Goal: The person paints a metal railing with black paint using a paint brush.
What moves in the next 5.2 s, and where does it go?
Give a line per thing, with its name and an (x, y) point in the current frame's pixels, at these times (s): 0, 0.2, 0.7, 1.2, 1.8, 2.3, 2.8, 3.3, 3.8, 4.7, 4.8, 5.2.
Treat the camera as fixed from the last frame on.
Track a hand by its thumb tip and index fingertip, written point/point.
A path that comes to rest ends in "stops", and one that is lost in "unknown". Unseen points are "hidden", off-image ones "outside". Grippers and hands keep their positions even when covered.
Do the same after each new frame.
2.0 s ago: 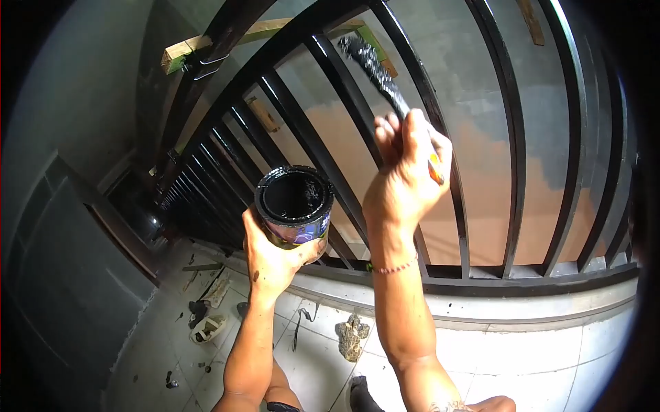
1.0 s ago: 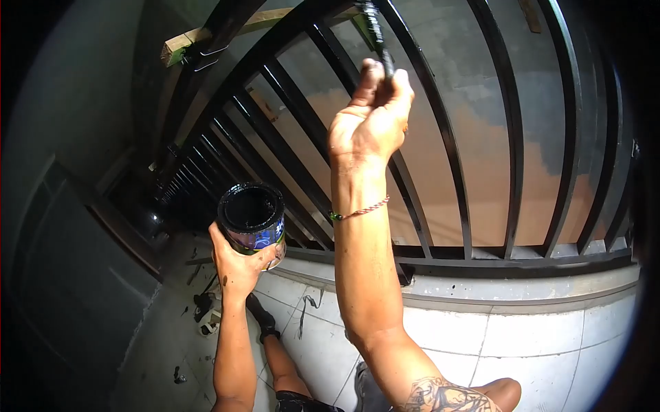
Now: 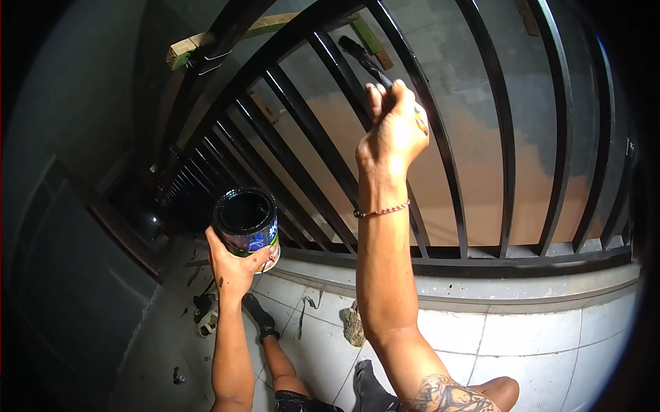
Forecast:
open can of black paint: (247, 225) (246, 225) (248, 226) (243, 228) (241, 230) (237, 235) (255, 227) (262, 241) (261, 243) stops
paint brush: (384, 80) (367, 66) (364, 68) (399, 69) (384, 68) (371, 62) (329, 82) (311, 41) (292, 43) (294, 39) (295, 44) (329, 89)
left hand: (268, 247)/(226, 220) (266, 248)/(226, 220) (268, 249)/(227, 220) (265, 250)/(223, 222) (261, 250)/(221, 226) (256, 256)/(217, 231) (273, 253)/(239, 225) (278, 265)/(252, 237) (276, 266)/(249, 241) (270, 266)/(244, 242) stops
right hand: (401, 82)/(397, 88) (377, 57)/(377, 68) (375, 52)/(372, 67) (423, 74)/(415, 87) (406, 92)/(388, 87) (397, 72)/(388, 77) (356, 111)/(327, 98) (331, 71)/(320, 69) (320, 81)/(310, 80) (327, 74)/(306, 78) (338, 80)/(301, 72) (351, 118)/(341, 121)

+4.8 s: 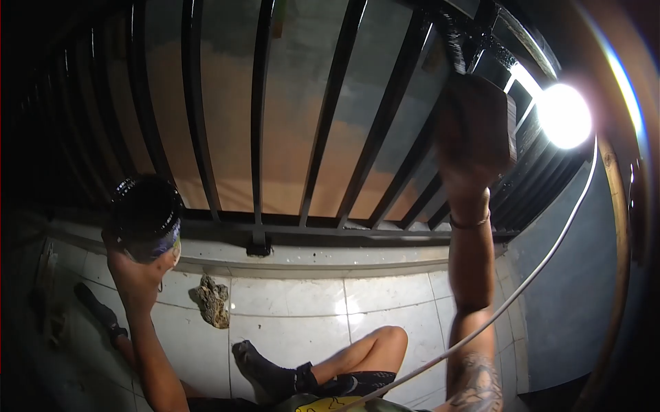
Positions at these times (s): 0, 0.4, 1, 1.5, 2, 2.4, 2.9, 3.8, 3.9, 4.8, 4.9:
open can of black paint: (146, 216) (147, 221) (143, 234) (131, 241) (126, 241) (131, 239) (139, 236) (257, 247) (274, 249) (283, 256) (282, 258)
paint brush: (457, 60) (395, 76) (401, 141) (459, 91) (458, 104) (430, 148) (422, 176) (450, 140) (424, 172) (386, 224) (384, 238)
left hand: (173, 249)/(125, 215) (171, 255)/(124, 221) (165, 265)/(122, 233) (151, 264)/(101, 234) (148, 268)/(96, 239) (153, 262)/(101, 230) (163, 257)/(110, 222) (276, 276)/(233, 229) (291, 279)/(254, 235) (302, 288)/(262, 245) (298, 290)/(261, 247)
right hand: (447, 99)/(450, 82) (390, 106)/(385, 104) (415, 148)/(415, 140) (457, 103)/(466, 101) (457, 110)/(463, 105) (429, 156)/(434, 148) (422, 182)/(425, 172) (447, 150)/(456, 140) (422, 182)/(430, 172) (388, 234)/(394, 224) (384, 242)/(388, 236)

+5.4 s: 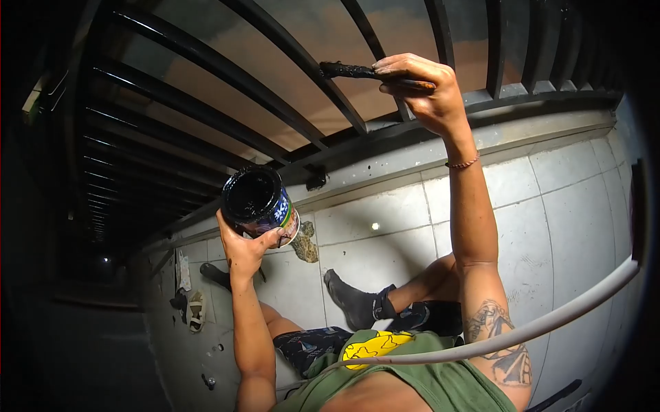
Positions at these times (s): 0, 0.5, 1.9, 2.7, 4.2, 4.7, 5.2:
open can of black paint: (260, 204) (268, 204) (307, 227) (315, 229) (310, 234) stops
paint brush: (375, 74) (375, 111) (375, 129) (383, 133) (383, 119) (367, 81) (376, 98)
left hand: (282, 230)/(239, 198) (291, 232)/(248, 198) (322, 255)/(292, 220) (329, 261)/(298, 224) (326, 264)/(295, 228) (323, 261)/(288, 224) (324, 262)/(289, 225)
right hand: (382, 84)/(380, 70) (394, 113)/(380, 109) (377, 143)/(378, 142) (387, 128)/(391, 131) (378, 130)/(380, 132) (379, 66)/(375, 77) (384, 81)/(389, 89)

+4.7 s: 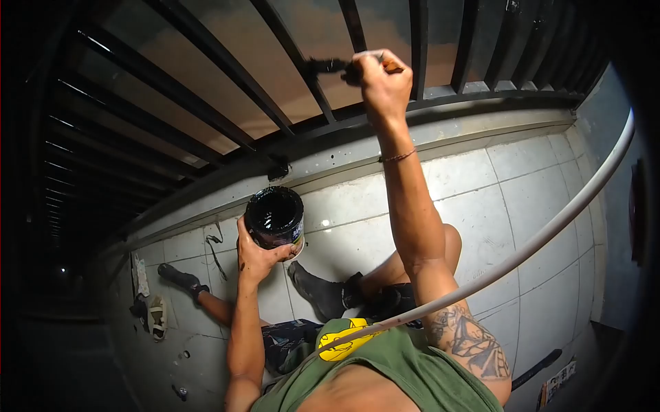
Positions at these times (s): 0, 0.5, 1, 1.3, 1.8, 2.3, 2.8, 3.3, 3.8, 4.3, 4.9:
open can of black paint: (275, 220) (279, 222) (278, 220) (280, 221) (274, 220) (275, 220) (275, 220) (278, 219) (276, 215) (271, 216) (259, 222)
paint brush: (349, 67) (352, 85) (338, 44) (343, 62) outside outside outside (341, 12) outside hidden hidden
left hand: (295, 246)/(258, 211) (297, 247)/(259, 211) (298, 246)/(259, 209) (298, 247)/(260, 212) (291, 245)/(252, 210) (291, 244)/(254, 211) (293, 246)/(255, 211) (300, 245)/(260, 211) (292, 242)/(256, 207) (287, 244)/(249, 208) (276, 247)/(238, 216)
right hand: (362, 55)/(357, 64) (362, 69)/(364, 78) (363, 35)/(356, 42) (358, 46)/(358, 57) outside outside outside (341, 15)/(346, 6) outside unknown

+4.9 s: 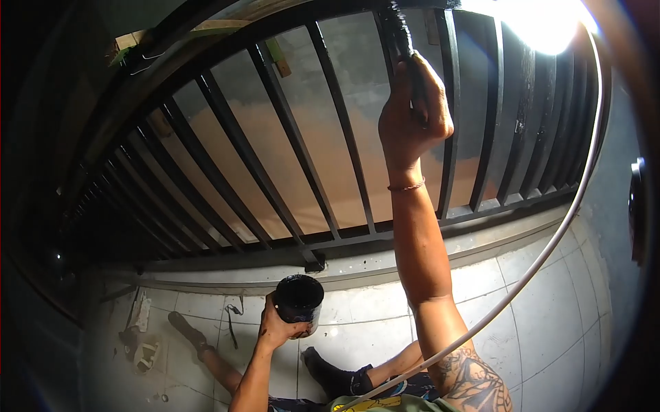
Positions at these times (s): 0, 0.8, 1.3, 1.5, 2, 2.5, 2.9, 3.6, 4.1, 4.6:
open can of black paint: (299, 302) (292, 305) (299, 298) (302, 295) (296, 297) (293, 300) (298, 299) (305, 296) (341, 302) (344, 311)
paint brush: (406, 54) (423, 34) (370, 94) (340, 52) (351, 36) (380, 75) (401, 107) (408, 142) (386, 278) (412, 244)
left hand: (309, 324)/(281, 293) (305, 327)/(277, 296) (309, 323)/(287, 291) (314, 321)/(290, 286) (307, 320)/(284, 288) (304, 322)/(280, 291) (307, 319)/(283, 289) (315, 319)/(291, 287) (347, 329)/(324, 292) (347, 337)/(324, 297)
right hand: (401, 63)/(415, 52) (428, 52)/(434, 42) (382, 128)/(369, 117) (347, 94)/(337, 84) (340, 75)/(336, 69) (378, 203)/(379, 193) (412, 142)/(403, 134) (419, 167)/(412, 163) (394, 284)/(393, 276) (423, 245)/(419, 240)

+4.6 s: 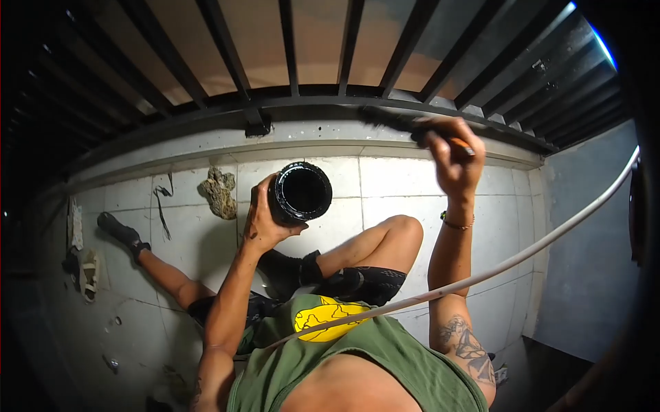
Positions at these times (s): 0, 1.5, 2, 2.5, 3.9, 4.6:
open can of black paint: (300, 194) (282, 199) (282, 199) (280, 201) (300, 197) (299, 178)
paint brush: (418, 128) (391, 61) (387, 35) (350, 110) (430, 131) (312, 188)
left hand: (303, 227)/(275, 174) (287, 231)/(257, 188) (287, 231)/(254, 183) (286, 234)/(252, 187) (304, 229)/(274, 179) (307, 200)/(277, 163)
right hand: (432, 135)/(427, 126) (384, 84)/(384, 87) (380, 55)/(383, 57) (355, 118)/(357, 116) (457, 135)/(453, 133) (317, 201)/(310, 194)

